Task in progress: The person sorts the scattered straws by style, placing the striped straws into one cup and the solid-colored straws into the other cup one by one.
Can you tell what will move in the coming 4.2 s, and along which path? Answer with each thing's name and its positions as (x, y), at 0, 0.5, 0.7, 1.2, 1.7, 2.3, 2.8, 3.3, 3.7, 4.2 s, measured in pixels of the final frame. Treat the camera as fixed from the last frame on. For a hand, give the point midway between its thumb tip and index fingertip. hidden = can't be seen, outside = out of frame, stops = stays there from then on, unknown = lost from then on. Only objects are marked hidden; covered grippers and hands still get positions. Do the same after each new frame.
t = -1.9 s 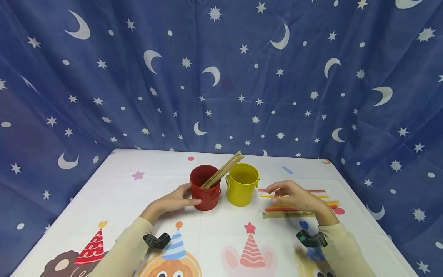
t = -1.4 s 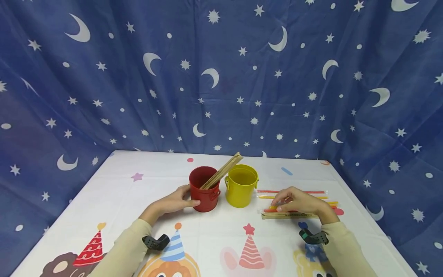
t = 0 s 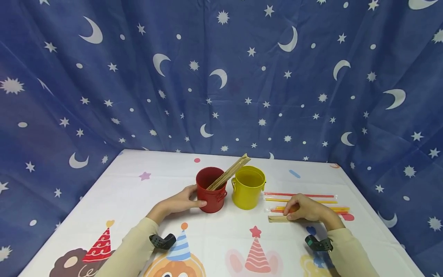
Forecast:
brown paper-wrapped straw: (300, 218) (301, 217) (301, 215) (302, 206) (305, 196) (316, 178) (310, 164) (284, 157) (273, 158) (259, 158)
right hand: (284, 218) (285, 216) (285, 214) (285, 205) (296, 191) (317, 170) (313, 155) (291, 147) (281, 149) (268, 150)

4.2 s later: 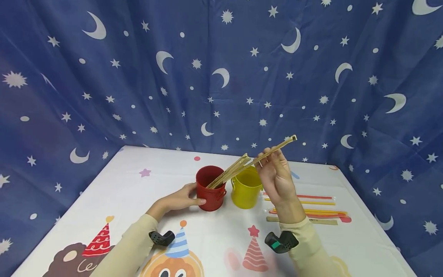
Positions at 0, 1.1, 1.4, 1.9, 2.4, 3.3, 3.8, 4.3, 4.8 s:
brown paper-wrapped straw: (260, 158) (242, 164) (237, 165) (231, 173) stops
right hand: (270, 151) (256, 155) (252, 157) (250, 158) (259, 157) (283, 199) (288, 209) (287, 216) (286, 220)

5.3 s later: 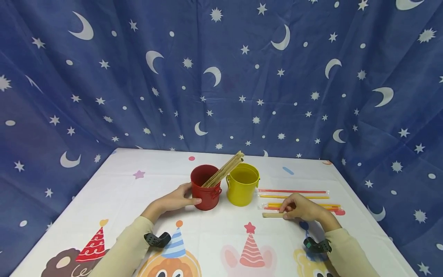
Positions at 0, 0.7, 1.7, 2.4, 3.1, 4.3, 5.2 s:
brown paper-wrapped straw: (296, 215) (295, 216) (292, 203) (286, 185) (274, 164) (248, 161) (235, 164)
right hand: (281, 215) (280, 214) (280, 201) (285, 182) (274, 159) (257, 153) (243, 158)

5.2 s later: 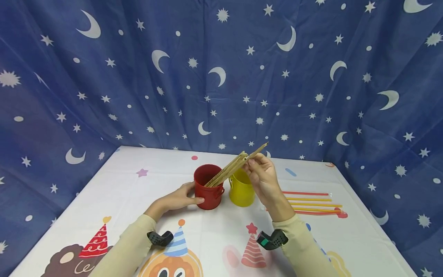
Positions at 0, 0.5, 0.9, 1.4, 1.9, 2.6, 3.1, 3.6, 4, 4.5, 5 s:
brown paper-wrapped straw: (239, 164) (236, 166) (232, 167) (229, 168) (228, 170) stops
left hand: (204, 191) (205, 191) (205, 191) (205, 190) (205, 190) (204, 191) (203, 189) (188, 195) (213, 212) (237, 205) (236, 190)
right hand: (247, 158) (244, 160) (240, 163) (236, 164) (238, 164) (253, 157) (264, 153) (278, 157) (283, 163) (289, 169) (286, 169)

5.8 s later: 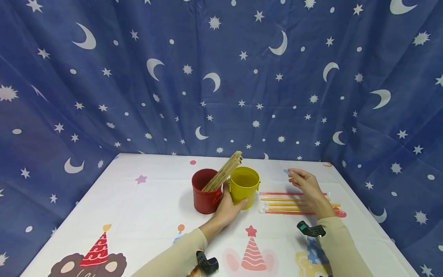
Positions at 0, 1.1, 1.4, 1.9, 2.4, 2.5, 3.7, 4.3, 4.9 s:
red straw in clear wrapper: (294, 194) (294, 194) (294, 194) (293, 195) (294, 188) (294, 185) (308, 149) (307, 152) (289, 158)
right hand: (289, 171) (282, 191) (281, 193) (281, 196) (284, 186) (285, 183) (307, 148) (306, 152) (290, 156)

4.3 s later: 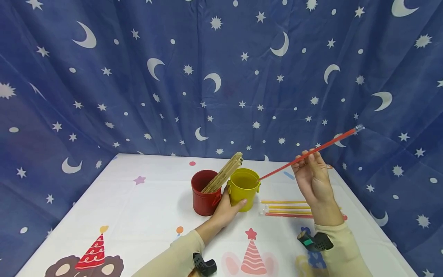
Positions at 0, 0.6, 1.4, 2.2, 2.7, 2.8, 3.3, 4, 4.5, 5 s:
red straw in clear wrapper: (309, 153) (290, 159) (277, 165) (264, 164) stops
right hand: (307, 153) (291, 158) (276, 166) (270, 170) (275, 175) (275, 178) (277, 192) (281, 197) stops

